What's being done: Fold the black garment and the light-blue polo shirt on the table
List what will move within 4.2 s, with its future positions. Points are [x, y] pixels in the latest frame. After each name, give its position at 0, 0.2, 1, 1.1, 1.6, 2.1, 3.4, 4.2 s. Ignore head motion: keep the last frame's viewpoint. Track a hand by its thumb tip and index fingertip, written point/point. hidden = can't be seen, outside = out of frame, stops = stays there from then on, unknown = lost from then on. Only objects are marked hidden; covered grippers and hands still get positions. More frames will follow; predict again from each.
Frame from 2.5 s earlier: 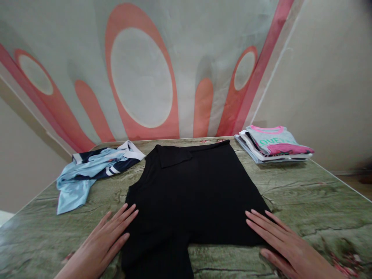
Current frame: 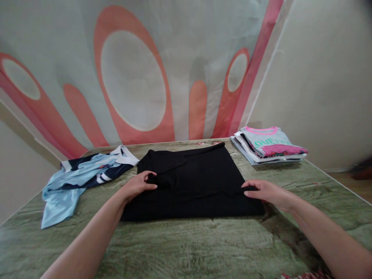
black T-shirt: [191, 186] [190, 185] [190, 183] [190, 184] [190, 185] [185, 186] [184, 184] [182, 183]
left hand: [158, 185]/[157, 176] [153, 182]/[153, 177] [138, 199]/[134, 201] [133, 204]/[131, 205] [133, 201]/[134, 193] [184, 184]/[185, 185] [184, 188]/[183, 188] [187, 191]/[196, 189]
right hand: [245, 194]/[242, 192] [246, 193]/[243, 190] [242, 185]/[238, 186] [242, 185]/[238, 186] [245, 185]/[243, 177] [227, 180]/[223, 178] [233, 180]/[229, 179] [238, 179]/[233, 177]

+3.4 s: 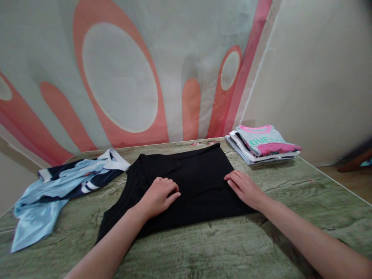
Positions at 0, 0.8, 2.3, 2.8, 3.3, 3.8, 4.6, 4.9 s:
left hand: [178, 194]/[177, 194] [181, 198]/[191, 195] [239, 233]/[236, 204] [237, 232]/[239, 207] [200, 190]/[198, 189] [198, 185]/[197, 187] [203, 199]/[212, 194] [209, 204]/[215, 192]
right hand: [229, 182]/[225, 182] [235, 181]/[230, 179] [224, 181]/[224, 184] [224, 179]/[221, 181] [222, 183]/[218, 184] [220, 183]/[217, 183] [213, 181]/[217, 184] [217, 183]/[217, 184]

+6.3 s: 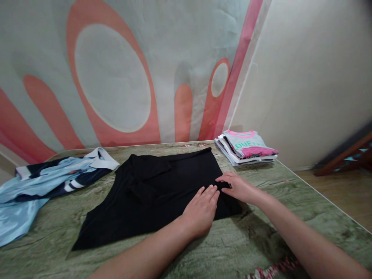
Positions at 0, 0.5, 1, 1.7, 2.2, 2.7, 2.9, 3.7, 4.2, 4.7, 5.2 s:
black T-shirt: [163, 192] [164, 192] [164, 192] [164, 192] [164, 192] [167, 191] [168, 191] [167, 191] [169, 192] stops
left hand: [217, 206]/[221, 193] [219, 207]/[223, 193] [221, 210]/[224, 194] [223, 211]/[223, 194] [223, 212]/[223, 194] [215, 221]/[218, 204] [184, 205]/[194, 202] [173, 198]/[170, 196] [166, 198]/[163, 197] [164, 199]/[162, 197] [163, 200]/[161, 198]
right hand: [225, 187]/[218, 181] [221, 184]/[219, 181] [223, 181]/[221, 179] [225, 181]/[222, 180] [225, 180]/[223, 179] [209, 194]/[201, 192] [208, 199]/[199, 194] [204, 201]/[185, 192] [199, 203]/[181, 199] [187, 210]/[175, 202] [190, 211]/[175, 206]

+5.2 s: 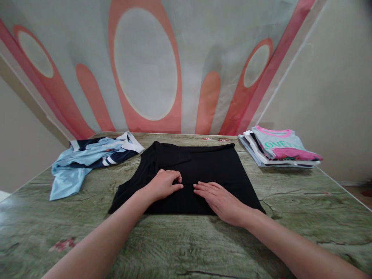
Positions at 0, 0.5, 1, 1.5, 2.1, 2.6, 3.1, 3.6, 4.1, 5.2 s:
left hand: [182, 187]/[180, 184] [189, 190]/[194, 190] [199, 196]/[206, 187] [194, 204]/[212, 192] [206, 209]/[211, 190] [204, 204]/[210, 189] [234, 198]/[240, 187] [238, 201]/[241, 189] [226, 206]/[229, 187] [122, 205]/[118, 202]
right hand: [208, 201]/[193, 193] [208, 207]/[194, 194] [213, 197]/[201, 189] [225, 205]/[216, 187] [227, 206]/[225, 185] [231, 199]/[232, 182] [243, 194]/[236, 182] [248, 184]/[238, 175] [232, 198]/[232, 178] [226, 195]/[222, 178]

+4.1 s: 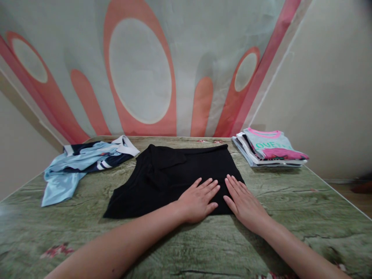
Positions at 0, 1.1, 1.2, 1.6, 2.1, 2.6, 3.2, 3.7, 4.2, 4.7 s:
left hand: [219, 206]/[222, 188] [117, 208]/[113, 206] [116, 208]/[114, 205] [118, 208]/[116, 201] [115, 208]/[115, 201] [115, 208]/[114, 200] [139, 181]/[142, 171] [150, 173]/[148, 174] [149, 172]/[148, 169] [138, 168]/[141, 165]
right hand: [225, 199]/[225, 179] [219, 195]/[216, 179] [211, 195]/[206, 181] [202, 196]/[194, 183] [151, 194]/[152, 182] [157, 182]/[154, 173] [159, 174]/[159, 169] [170, 173]/[168, 168] [169, 180]/[169, 166] [169, 182]/[166, 169]

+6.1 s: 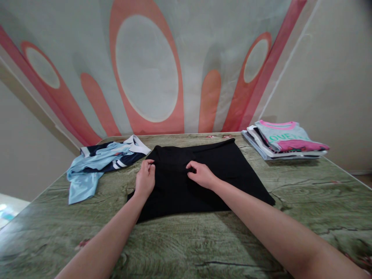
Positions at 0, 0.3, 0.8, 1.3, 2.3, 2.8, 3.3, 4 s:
left hand: [153, 165]/[154, 162] [154, 165]/[155, 164] [155, 165]/[156, 167] [155, 165]/[155, 167] [164, 187]/[162, 186] [172, 205]/[173, 207] [183, 187]/[189, 182] [156, 194]/[151, 193]

